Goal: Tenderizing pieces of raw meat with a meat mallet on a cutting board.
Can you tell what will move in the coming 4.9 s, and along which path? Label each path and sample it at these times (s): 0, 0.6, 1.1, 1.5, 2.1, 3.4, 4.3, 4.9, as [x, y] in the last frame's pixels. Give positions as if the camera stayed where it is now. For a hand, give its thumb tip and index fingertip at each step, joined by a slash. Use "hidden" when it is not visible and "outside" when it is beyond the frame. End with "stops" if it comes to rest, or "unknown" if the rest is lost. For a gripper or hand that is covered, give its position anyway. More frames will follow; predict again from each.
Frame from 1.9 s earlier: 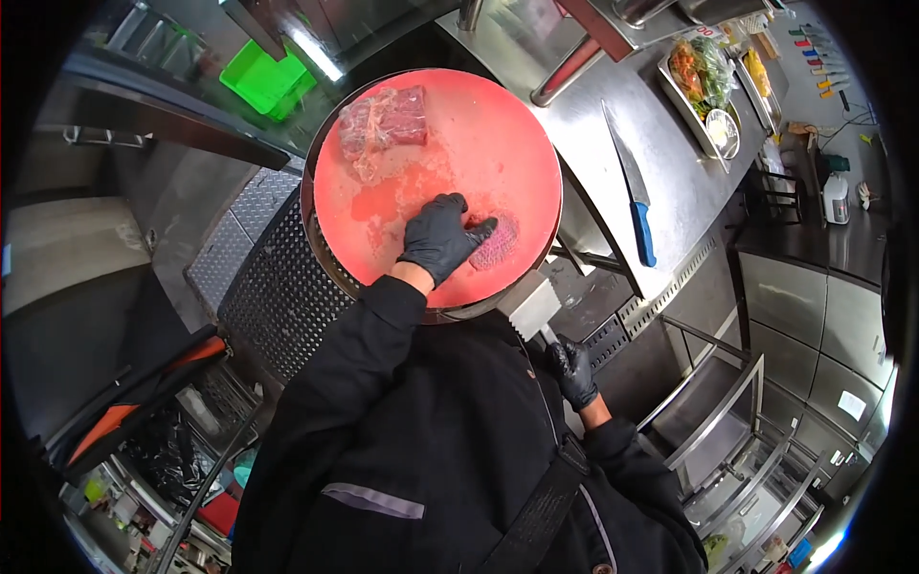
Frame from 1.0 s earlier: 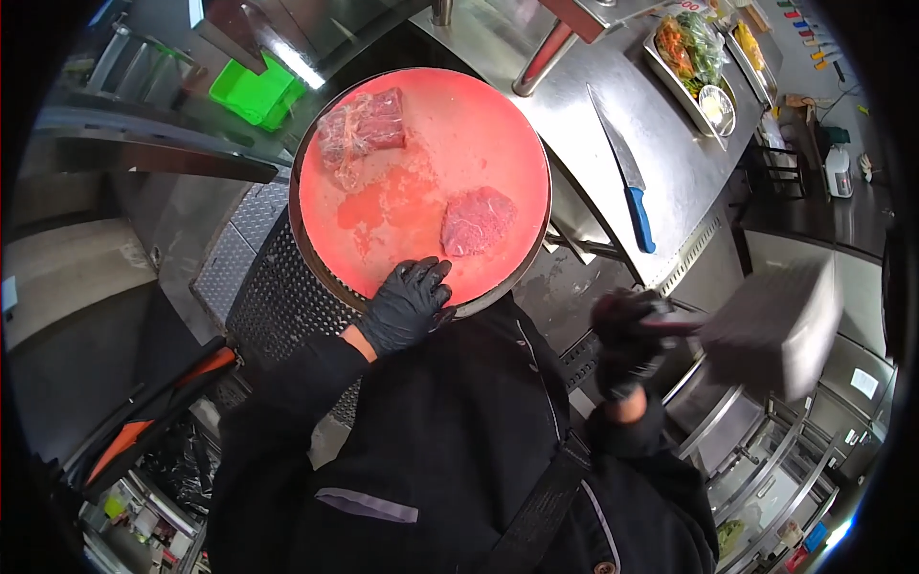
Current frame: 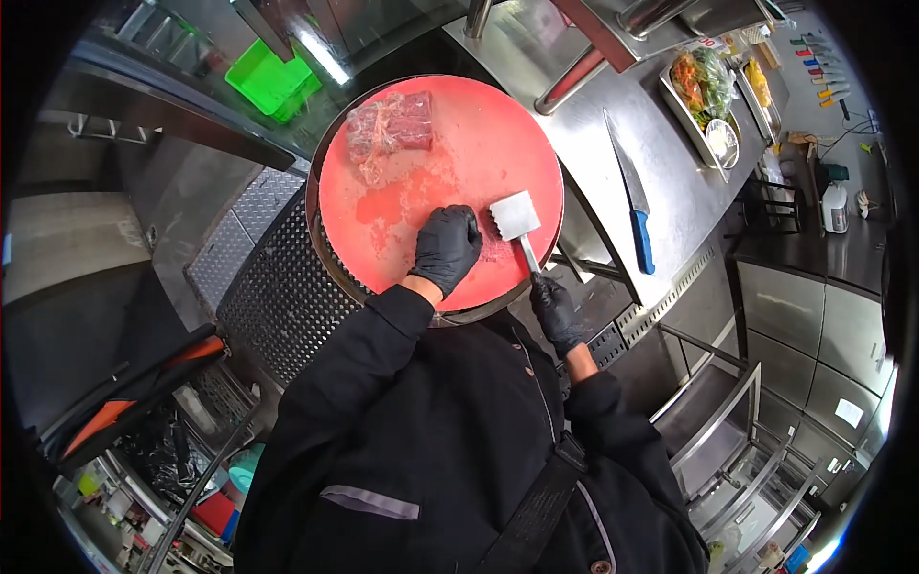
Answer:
metal meat mallet: [520, 230] [509, 249] [503, 254] [568, 264] [524, 237] [578, 238] [569, 267] [562, 236]
left hand: [476, 235]/[466, 225] [398, 219]/[389, 210] [418, 225]/[409, 216] [444, 225]/[434, 211] [408, 210]/[419, 209] [491, 219]/[491, 204] [464, 303]/[452, 297] [442, 283]/[435, 281]
right hand: [543, 283]/[539, 294] [532, 298]/[530, 311] [529, 309]/[530, 314] [556, 304]/[550, 321] [535, 293]/[528, 299] [573, 295]/[563, 312] [557, 303]/[550, 313] [564, 296]/[553, 312]

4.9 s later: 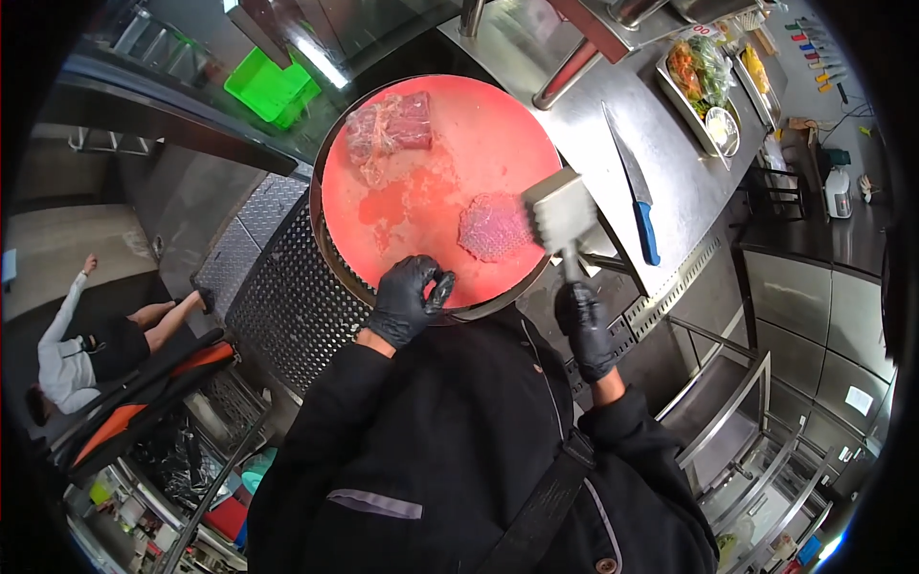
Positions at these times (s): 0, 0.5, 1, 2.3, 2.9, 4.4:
metal meat mallet: [564, 230] [591, 240] [609, 228] [509, 237] [557, 217] [559, 232]
left hand: [447, 280]/[440, 278] [483, 248]/[478, 246] [405, 272]/[399, 273] [373, 275]/[368, 257] [407, 273]/[407, 260] [458, 226]/[454, 210]
right hand: [569, 289]/[558, 306] [595, 303]/[582, 321] [609, 293]/[591, 314] [544, 289]/[543, 298] [552, 267]/[542, 280] [571, 275]/[565, 291]

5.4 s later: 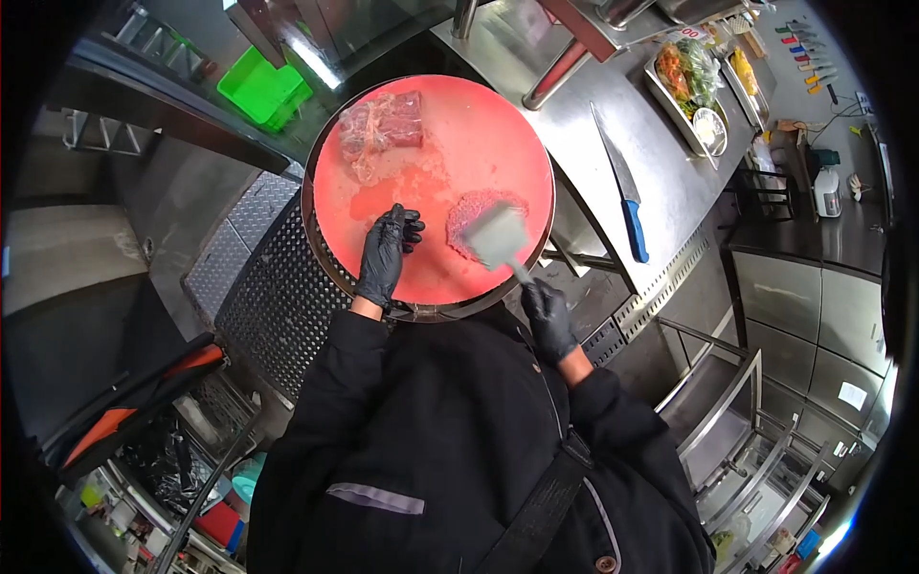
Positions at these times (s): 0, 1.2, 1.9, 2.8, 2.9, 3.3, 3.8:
metal meat mallet: [505, 250] [586, 230] [540, 243] [520, 215] [542, 192] [484, 131] hidden
slice of raw meat: [482, 224] [511, 194] [486, 225] [482, 232] [497, 214] [493, 225] [397, 499]
left hand: [401, 213]/[418, 218] [493, 229]/[500, 207] [423, 283]/[415, 273] [470, 211]/[455, 201] [471, 207]/[462, 203] [505, 239]/[488, 237] [380, 512]/[363, 485]
right hand: [529, 289]/[528, 305] [582, 289]/[570, 306] [540, 299]/[537, 312] [558, 269]/[548, 272] [570, 253]/[560, 252] [534, 185]/[527, 158] [367, 451]/[368, 450]

